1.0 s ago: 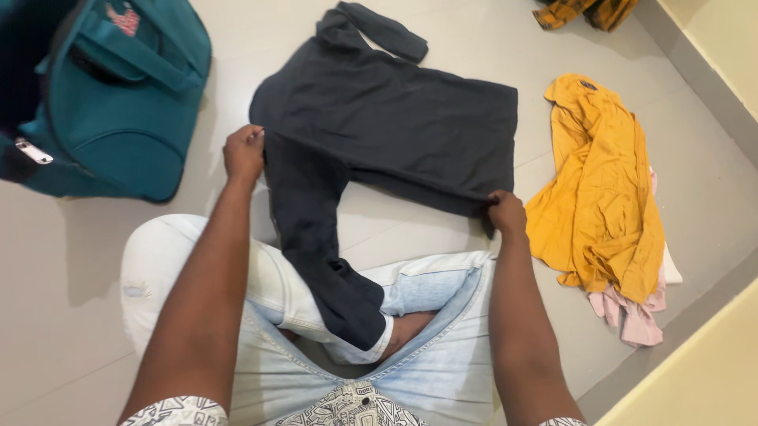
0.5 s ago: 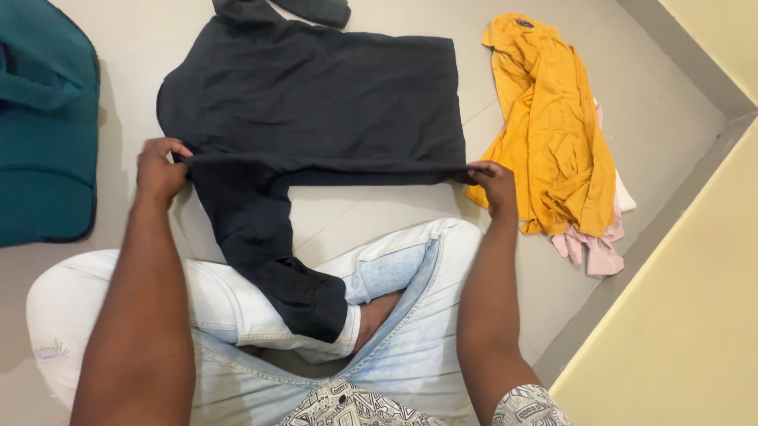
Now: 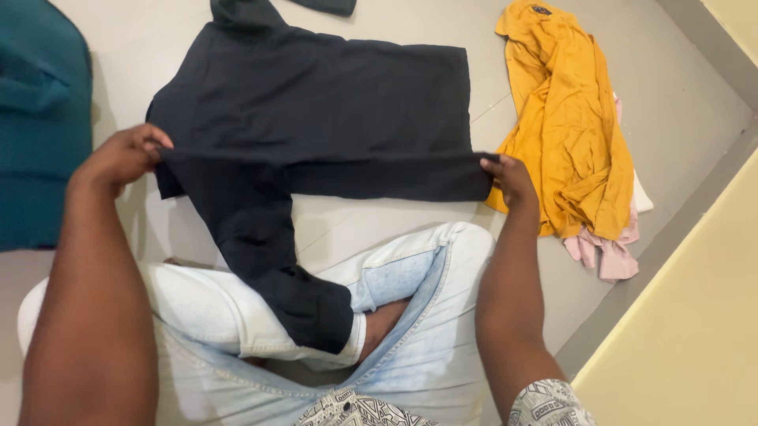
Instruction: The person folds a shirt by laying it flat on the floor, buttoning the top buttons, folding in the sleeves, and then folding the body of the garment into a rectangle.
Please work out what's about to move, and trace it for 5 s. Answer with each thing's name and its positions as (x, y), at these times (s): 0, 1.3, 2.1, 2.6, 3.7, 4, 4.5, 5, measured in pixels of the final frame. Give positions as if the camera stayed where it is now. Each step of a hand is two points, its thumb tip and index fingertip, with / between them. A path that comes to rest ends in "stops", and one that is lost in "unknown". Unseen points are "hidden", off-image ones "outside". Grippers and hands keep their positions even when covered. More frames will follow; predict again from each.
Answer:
black long-sleeved shirt: (314, 116) (307, 125) (306, 124) (308, 122) (293, 122) (302, 121) (293, 129) (306, 136)
left hand: (156, 155)/(170, 153) (174, 139)/(163, 146) (161, 161)/(150, 160) (161, 159)/(142, 177) (156, 160)/(146, 160) (175, 181)/(171, 183) (162, 158)/(147, 152) (177, 159)/(143, 136)
right hand: (481, 166)/(479, 162) (469, 174)/(470, 179) (462, 182)/(463, 181) (459, 182)/(461, 184) (452, 189)/(456, 188) (458, 191)/(460, 193) (429, 173)/(430, 166) (413, 195)/(421, 182)

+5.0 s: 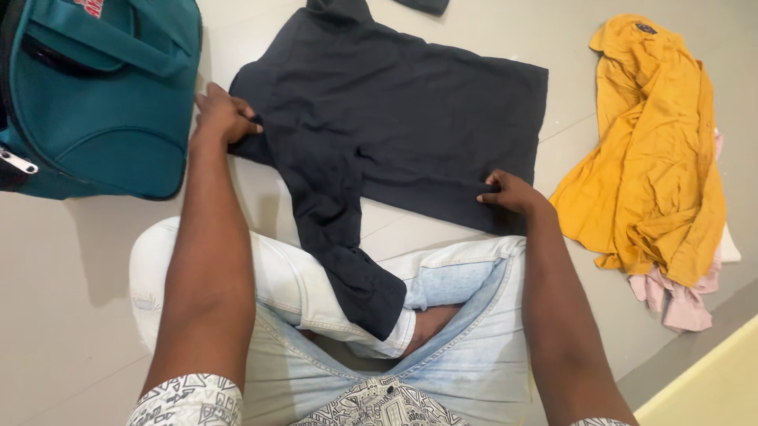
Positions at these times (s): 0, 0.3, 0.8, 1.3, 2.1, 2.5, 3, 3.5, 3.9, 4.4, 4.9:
black long-sleeved shirt: (385, 124) (376, 116) (375, 115) (379, 109) (382, 106) (377, 114) (368, 124) (377, 128) (377, 112) (363, 115) (369, 123)
left hand: (259, 130)/(233, 103) (241, 114)/(236, 108) (243, 117)/(239, 113) (249, 115)/(246, 109) (251, 118)/(247, 112) (251, 126)/(245, 117) (234, 120)/(237, 112) (257, 135)/(268, 119) (268, 104)/(261, 101) (269, 123)/(263, 110) (252, 136)/(259, 135)
right hand: (481, 200)/(491, 188) (488, 173)/(498, 167) (516, 193)/(525, 190) (544, 191)/(550, 185) (539, 227)/(548, 214) (522, 202)/(527, 191) (427, 201)/(429, 176) (387, 259)/(377, 215) (492, 127)/(510, 101) (475, 125)/(485, 83) (488, 195)/(475, 191)

